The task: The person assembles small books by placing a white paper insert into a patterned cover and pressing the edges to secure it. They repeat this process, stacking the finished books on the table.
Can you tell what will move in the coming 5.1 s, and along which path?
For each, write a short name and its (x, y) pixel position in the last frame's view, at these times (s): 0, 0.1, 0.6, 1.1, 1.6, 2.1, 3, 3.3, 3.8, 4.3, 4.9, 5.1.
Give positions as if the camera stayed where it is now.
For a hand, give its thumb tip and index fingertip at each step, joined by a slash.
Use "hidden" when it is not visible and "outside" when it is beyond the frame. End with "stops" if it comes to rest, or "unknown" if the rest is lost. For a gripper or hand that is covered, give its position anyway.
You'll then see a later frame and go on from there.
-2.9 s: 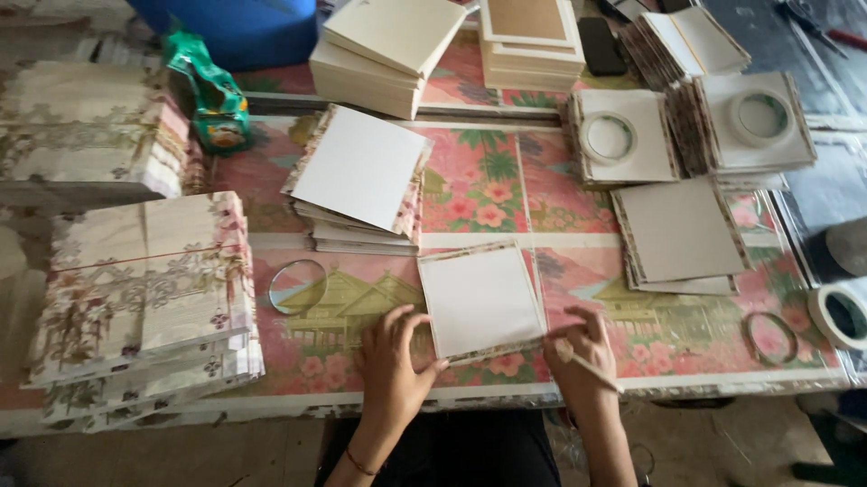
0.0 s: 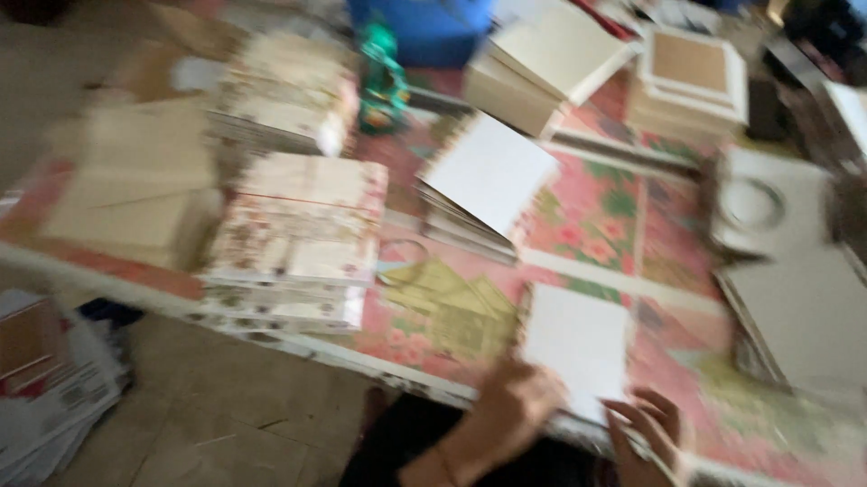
thin white tape roll: hidden outside (562, 430) (630, 451) (693, 471) (701, 484) (650, 450) (651, 451) (703, 476) (684, 473) (593, 473) (597, 470)
left hand: (552, 398)/(561, 392) (527, 385)/(536, 380) (504, 384)/(506, 377) (507, 389)/(504, 378) (504, 391)/(501, 380) (508, 380)/(503, 378) (506, 371)/(503, 373) (510, 377)/(504, 374) (506, 389)/(502, 374) (506, 390)/(499, 375) (547, 396)/(539, 378) (533, 389)/(531, 373)

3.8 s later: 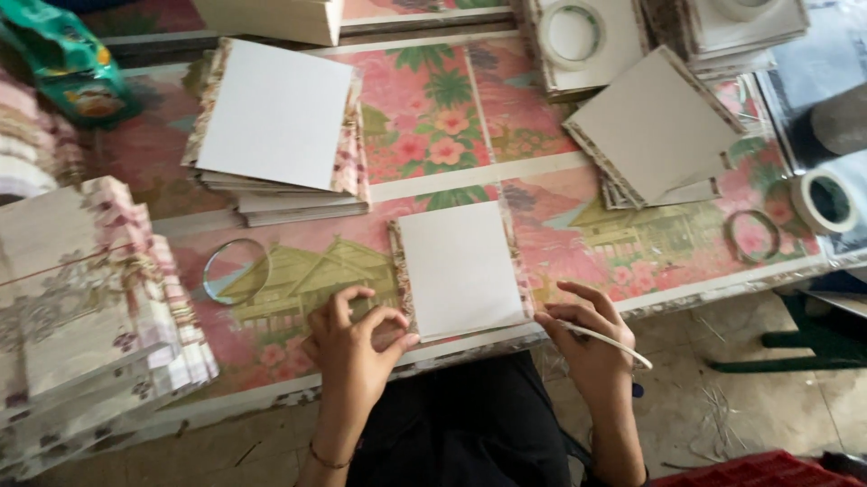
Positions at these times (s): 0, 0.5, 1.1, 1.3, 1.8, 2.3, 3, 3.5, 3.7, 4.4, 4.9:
thin white tape roll: (604, 342) (592, 342) (515, 386) (513, 387) (518, 357) (585, 308) (572, 331) (499, 384) (520, 384) (525, 344) (591, 282)
left hand: (415, 342)/(403, 331) (415, 342)/(401, 333) (452, 333)/(439, 319) (438, 331)/(429, 318) (443, 341)/(429, 319) (450, 342)/(431, 321) (409, 314)/(394, 295) (434, 335)/(422, 317) (435, 345)/(420, 318) (444, 348)/(419, 318) (445, 348)/(419, 319)
right hand: (540, 314)/(545, 314) (531, 309)/(541, 310) (460, 349)/(462, 340) (457, 352)/(456, 322) (462, 332)/(468, 329) (519, 296)/(528, 290) (519, 315)/(531, 297) (439, 364)/(441, 323) (462, 357)/(463, 344) (465, 330)/(470, 322) (536, 268)/(543, 266)

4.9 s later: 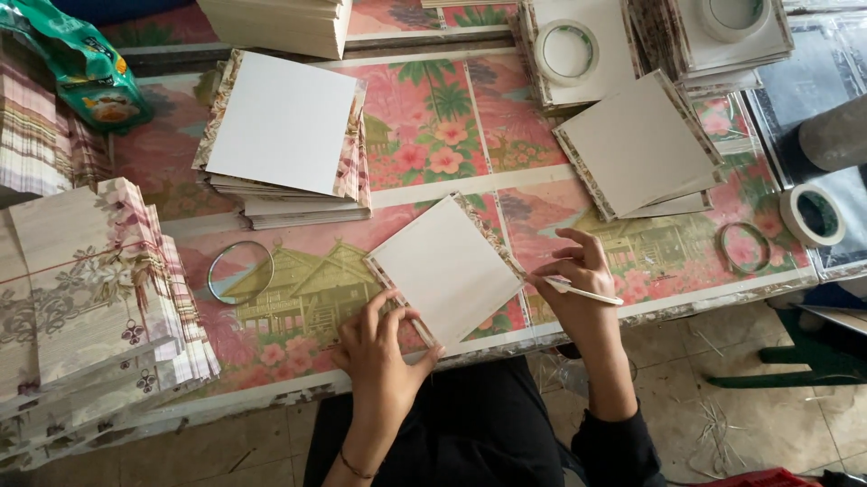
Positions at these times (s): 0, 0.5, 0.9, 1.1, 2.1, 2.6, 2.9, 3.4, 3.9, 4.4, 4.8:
white card with floral edges: (447, 272) (461, 271) (447, 267) (447, 267) (447, 265) (436, 269) (421, 276) (424, 277) (490, 321) (671, 149) (667, 149)
white card with floral edges: (280, 123) (280, 123) (280, 123) (280, 123) (280, 123) (280, 123) (280, 123) (280, 123) (280, 123) (278, 127) (419, 246)
thin white tape roll: (583, 292) (551, 347) (495, 379) (521, 375) (582, 285) (557, 327) (537, 353) (553, 391) (610, 381) (725, 290) (628, 347)
left hand: (440, 355)/(415, 326) (409, 315)/(387, 292) (427, 330)/(420, 324) (437, 344)/(421, 325) (445, 346)/(424, 328) (395, 332)/(367, 307) (462, 327)/(450, 293) (481, 325)/(454, 278) (530, 401)/(507, 325) (294, 217)/(286, 160) (447, 301)/(441, 287)
right hand: (530, 278)/(537, 276) (508, 342)/(503, 342) (436, 364)/(445, 311) (465, 349)/(465, 343) (526, 272)/(535, 271) (503, 311)/(511, 306) (492, 330)/(493, 323) (504, 349)/(509, 351) (558, 350)/(573, 333) (687, 235)/(745, 236) (582, 296)/(585, 286)

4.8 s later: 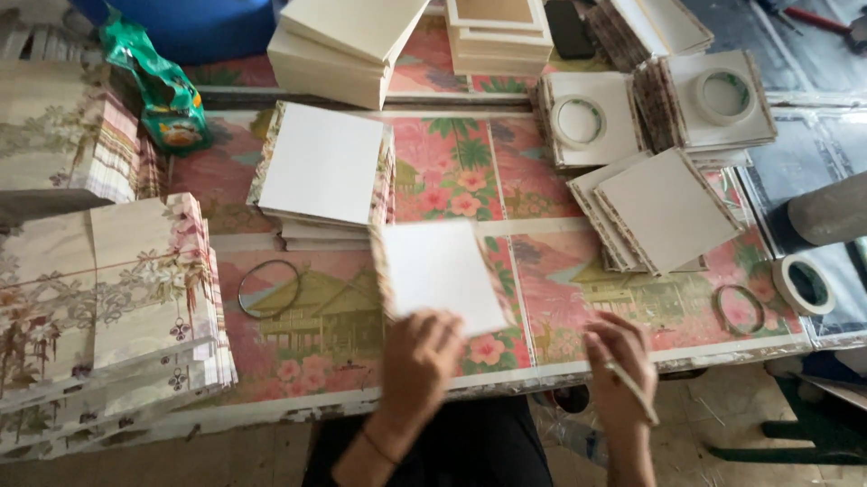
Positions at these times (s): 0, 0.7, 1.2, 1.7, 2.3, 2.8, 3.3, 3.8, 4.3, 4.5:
white card with floral edges: (440, 277) (461, 312) (457, 312) (458, 311) (480, 305) (480, 307) (481, 303) (479, 306) (481, 304) (477, 294)
thin white tape roll: (630, 390) (496, 400) (517, 397) (582, 363) (506, 410) (528, 410) (535, 391) (599, 358) (535, 400) (507, 402)
left hand: (462, 330)/(458, 316) (422, 376)/(417, 364) (428, 384)/(416, 368) (424, 382)/(413, 368) (454, 362)/(446, 342) (450, 380)/(446, 351) (454, 377)/(442, 372) (456, 379)/(441, 375) (439, 343)/(418, 321) (453, 359)/(447, 349)
right hand: (587, 337)/(590, 329) (445, 384)/(445, 382) (459, 371)/(463, 362) (529, 344)/(537, 343) (462, 384)/(466, 376) (476, 378)/(478, 377) (481, 368)/(485, 356) (549, 337)/(556, 337) (494, 376)/(496, 378) (459, 374)/(463, 354)

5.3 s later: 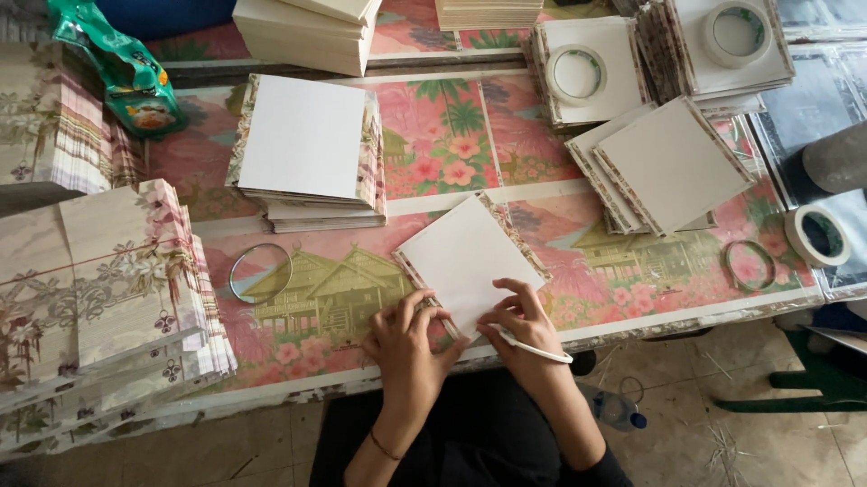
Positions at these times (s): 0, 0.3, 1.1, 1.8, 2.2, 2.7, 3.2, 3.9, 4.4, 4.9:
white card with floral edges: (471, 266) (475, 264) (483, 263) (480, 263) (482, 264) (483, 277) (480, 283) (480, 284) (480, 282) (446, 278)
thin white tape roll: (534, 349) (609, 297) (620, 277) (606, 269) (598, 288) (503, 379) (531, 395) (572, 352) (601, 334) (550, 369)
left hand: (467, 343)/(448, 324) (463, 343)/(448, 330) (465, 344)/(449, 330) (465, 343)/(449, 330) (451, 336)/(438, 320) (447, 332)/(438, 319) (453, 360)/(440, 318) (460, 364)/(440, 318) (449, 358)/(427, 317) (482, 339)/(476, 298)
right hand: (482, 328)/(484, 323) (554, 283)/(573, 258) (558, 278)/(570, 281) (546, 272)/(556, 272) (553, 281)/(554, 279) (451, 355)/(458, 349) (479, 365)/(480, 359) (510, 337)/(518, 330) (545, 317)/(552, 311) (502, 341)/(505, 338)

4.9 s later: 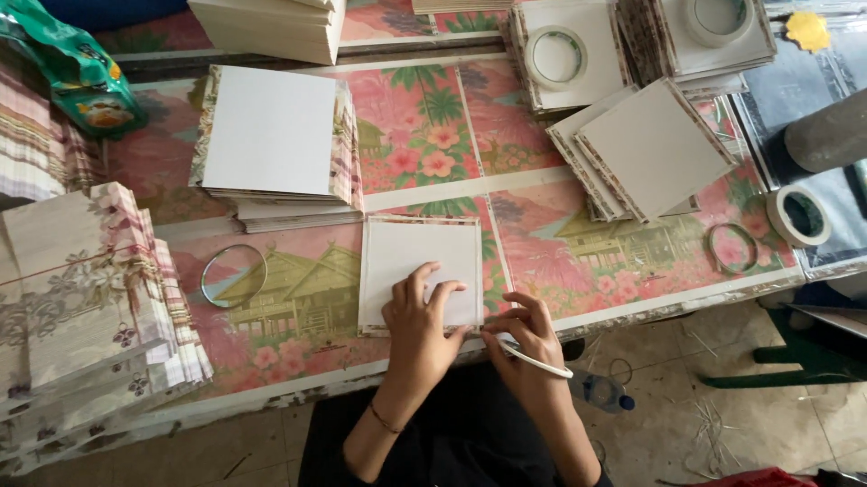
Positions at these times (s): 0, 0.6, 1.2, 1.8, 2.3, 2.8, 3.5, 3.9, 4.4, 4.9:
white card with floral edges: (420, 276) (430, 278) (655, 155) (596, 153) stops
white card with floral edges: (271, 130) (271, 130) (271, 130) (299, 166) (429, 280) (437, 288) (431, 286) (436, 286) (442, 277) (441, 273)
thin white tape roll: (535, 360) (566, 390) (702, 289) (574, 351) (540, 362) (472, 377) (520, 366) (569, 348) (554, 356) (486, 384)
left hand: (467, 332)/(459, 291) (484, 347)/(462, 295) (340, 250)/(316, 207) (328, 232)/(326, 199) (452, 348)/(440, 311) (393, 349)/(388, 344) (396, 358)/(384, 344) (396, 358)/(382, 346) (388, 331)/(372, 315) (416, 319)/(405, 310)
right hand: (486, 333)/(490, 330) (517, 360)/(519, 353) (671, 240)/(708, 228) (528, 320)/(535, 296) (484, 333)/(486, 329) (414, 358)/(419, 355) (461, 346)/(469, 340) (512, 325)/(524, 326) (496, 335)/(511, 336) (436, 359)/(436, 350)

